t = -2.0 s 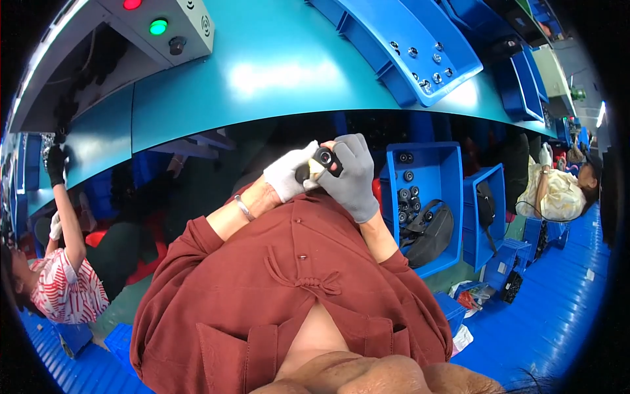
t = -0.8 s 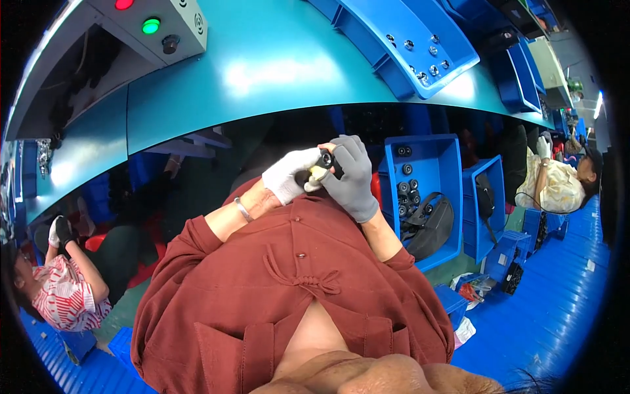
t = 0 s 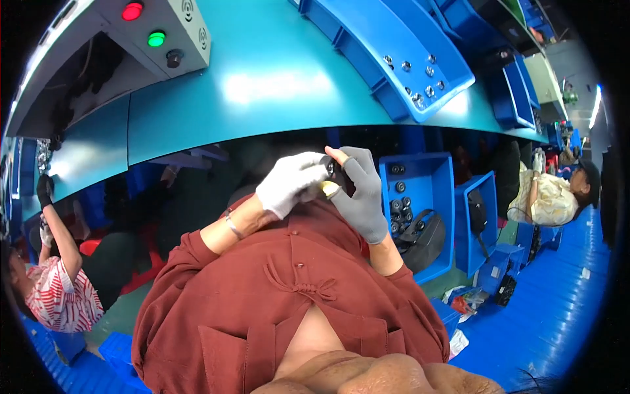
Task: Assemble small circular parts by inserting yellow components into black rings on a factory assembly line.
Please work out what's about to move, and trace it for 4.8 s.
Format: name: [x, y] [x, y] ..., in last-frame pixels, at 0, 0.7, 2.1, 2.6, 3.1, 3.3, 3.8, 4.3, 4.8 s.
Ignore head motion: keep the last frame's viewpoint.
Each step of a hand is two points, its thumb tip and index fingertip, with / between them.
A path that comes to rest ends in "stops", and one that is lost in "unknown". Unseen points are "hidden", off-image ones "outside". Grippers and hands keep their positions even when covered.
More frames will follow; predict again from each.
black toy wheel with chrome hub: [329, 167] [324, 119] [291, 55] stops
black rubber ring: hidden hidden [273, 113] [280, 100] [288, 97] [286, 101] [300, 101] [289, 97] [288, 101]
small chrome hub: hidden hidden hidden hidden hidden hidden hidden [406, 62] [332, 113]
left hand: [321, 176]/[330, 170] [325, 129]/[324, 128] [244, 75]/[293, 66] [268, 82]/[287, 66] [308, 107]/[294, 73] [309, 110]/[294, 87] [322, 112]/[293, 91] [306, 109]/[289, 81] [294, 118]/[285, 89]
right hand: [329, 181]/[331, 151] [339, 129]/[328, 112] [482, 171]/[443, 91] [520, 315]/[540, 283] [509, 192]/[514, 168] [430, 49]/[425, 25] [392, 67]/[390, 60] [416, 62]/[413, 53] [334, 125]/[329, 107]

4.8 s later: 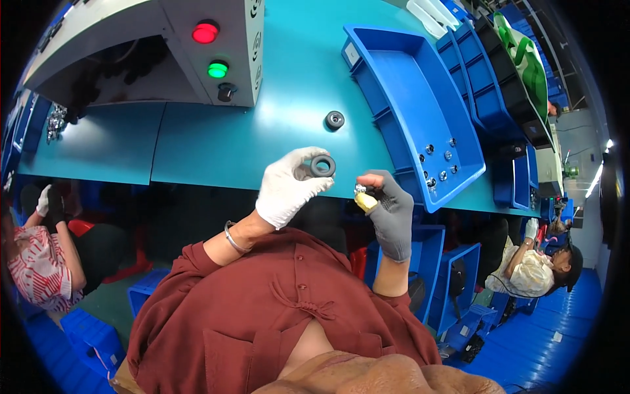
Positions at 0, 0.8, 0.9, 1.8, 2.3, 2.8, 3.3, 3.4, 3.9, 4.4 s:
black rubber ring: [323, 166] [320, 172] [325, 177] [335, 190] [334, 183] [341, 183] [344, 185] [343, 185] [345, 182] [347, 165]
small chrome hub: [360, 189] [350, 194] [343, 193] [362, 198] [364, 195] [344, 187] [343, 188] [344, 190] hidden hidden
left hand: [326, 184]/[323, 154] [312, 178]/[322, 165] [311, 176]/[330, 171] [320, 188]/[340, 175] [319, 186]/[337, 169] [334, 183]/[340, 183] [340, 186]/[349, 180] [338, 188]/[344, 178] [345, 189]/[346, 180] [346, 165]/[347, 155]
right hand: [360, 200]/[359, 183] [350, 203]/[352, 188] [345, 201]/[347, 183] [366, 206]/[365, 190] [363, 204]/[367, 187] [347, 196]/[355, 184] [346, 202]/[358, 179] [346, 201]/[357, 180] [348, 193]/[356, 177] [353, 174]/[354, 156]

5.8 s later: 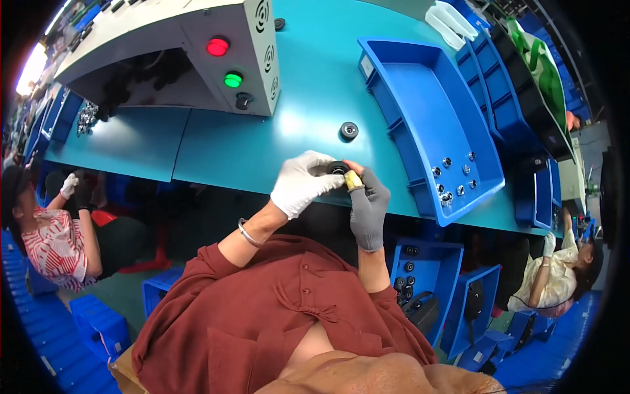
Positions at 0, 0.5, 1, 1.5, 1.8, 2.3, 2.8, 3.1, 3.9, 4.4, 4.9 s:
black rubber ring: [339, 169] [330, 175] [334, 175] [332, 174] [323, 174] [327, 177] [333, 177] [335, 181] [338, 185] stops
small chrome hub: [339, 172] [337, 175] [335, 177] [334, 180] [324, 176] [328, 176] [333, 177] [334, 179] [339, 185] stops
left hand: [338, 177]/[337, 166] [332, 183]/[332, 171] [335, 188]/[336, 176] [328, 180]/[331, 172] [327, 177]/[326, 167] [332, 185]/[330, 178] [324, 174]/[326, 164] [336, 186]/[335, 178] [325, 173]/[342, 176] [326, 171]/[347, 178] [321, 169]/[342, 177]
right hand: [351, 180]/[344, 164] [346, 186]/[337, 166] [349, 180]/[343, 168] [348, 180]/[338, 168] [342, 185]/[332, 165] [346, 189]/[333, 171] [336, 194]/[332, 167] [333, 197]/[340, 173] [336, 197]/[341, 177] [344, 199]/[346, 178] [343, 200]/[348, 176]

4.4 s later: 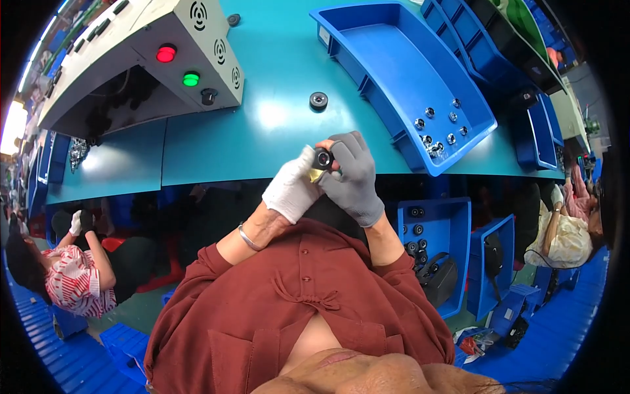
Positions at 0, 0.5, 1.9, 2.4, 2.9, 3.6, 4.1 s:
black rubber ring: [323, 159] [320, 156] [317, 162] [319, 160] [316, 155] [322, 142] [322, 107]
small chrome hub: [324, 159] [321, 156] hidden [319, 161] [315, 155] [320, 143] hidden
left hand: [302, 144]/[326, 147] [298, 144]/[322, 148] [323, 174]/[319, 158] [321, 168]/[314, 143] [308, 155]/[311, 144] [312, 149]/[313, 134] [194, 132]/[191, 122]
right hand: [326, 169]/[323, 147] [325, 170]/[324, 144] [329, 162]/[332, 155] [332, 155]/[328, 159] [339, 153]/[325, 146] [341, 149]/[333, 132] [337, 112]/[339, 109]

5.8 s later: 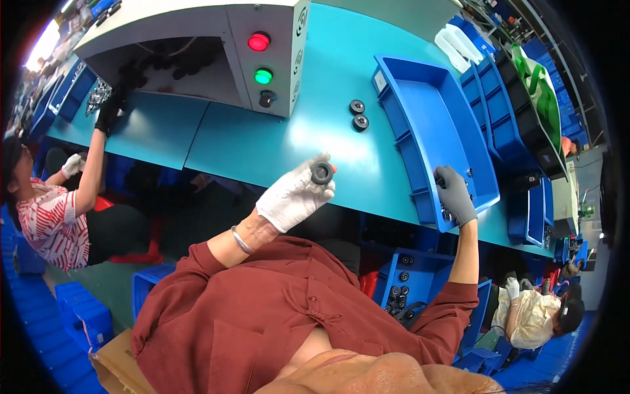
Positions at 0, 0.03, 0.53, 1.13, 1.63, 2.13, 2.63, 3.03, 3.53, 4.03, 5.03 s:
black rubber ring: [322, 173] [323, 174] [328, 172] [323, 171] [332, 177] [332, 176] [347, 178] [347, 181] [348, 185] [339, 189] [345, 203]
small chrome hub: hidden hidden [405, 188] [357, 187] [359, 191] [361, 191] [354, 184] [351, 188] [347, 192] [339, 194] hidden
left hand: [306, 171]/[326, 157] [309, 173]/[328, 158] [314, 171]/[332, 154] [303, 164]/[324, 169] [312, 169]/[333, 172] [316, 174]/[333, 160] [339, 179]/[344, 180] [340, 175]/[350, 180] [347, 191]/[349, 177] [345, 194]/[343, 183] [345, 209]/[348, 204]
right hand: [437, 184]/[435, 177] [437, 183]/[436, 177] [404, 197]/[408, 180] [364, 194]/[359, 179] [365, 199]/[361, 182] [367, 198]/[363, 183] [358, 193]/[363, 176] [353, 196]/[353, 179] [353, 202]/[360, 185] [345, 206]/[354, 190] [363, 216]/[362, 203]

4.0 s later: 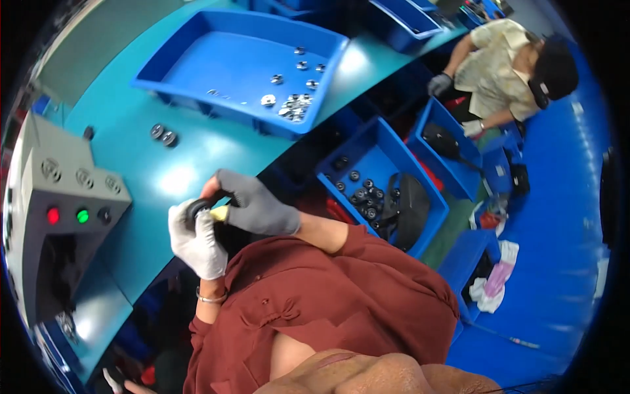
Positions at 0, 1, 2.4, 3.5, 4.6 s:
black rubber ring: [197, 211] [218, 208] [244, 233] [247, 227] [242, 231]
left hand: [204, 207]/[195, 203] [227, 208]/[225, 203] [251, 234]/[248, 227] [238, 232]/[246, 226] [228, 223]/[240, 217]
right hand: [216, 214]/[207, 197] [239, 200]/[225, 195] [260, 227]/[245, 224] [256, 231]/[242, 218] [250, 237]/[243, 224]

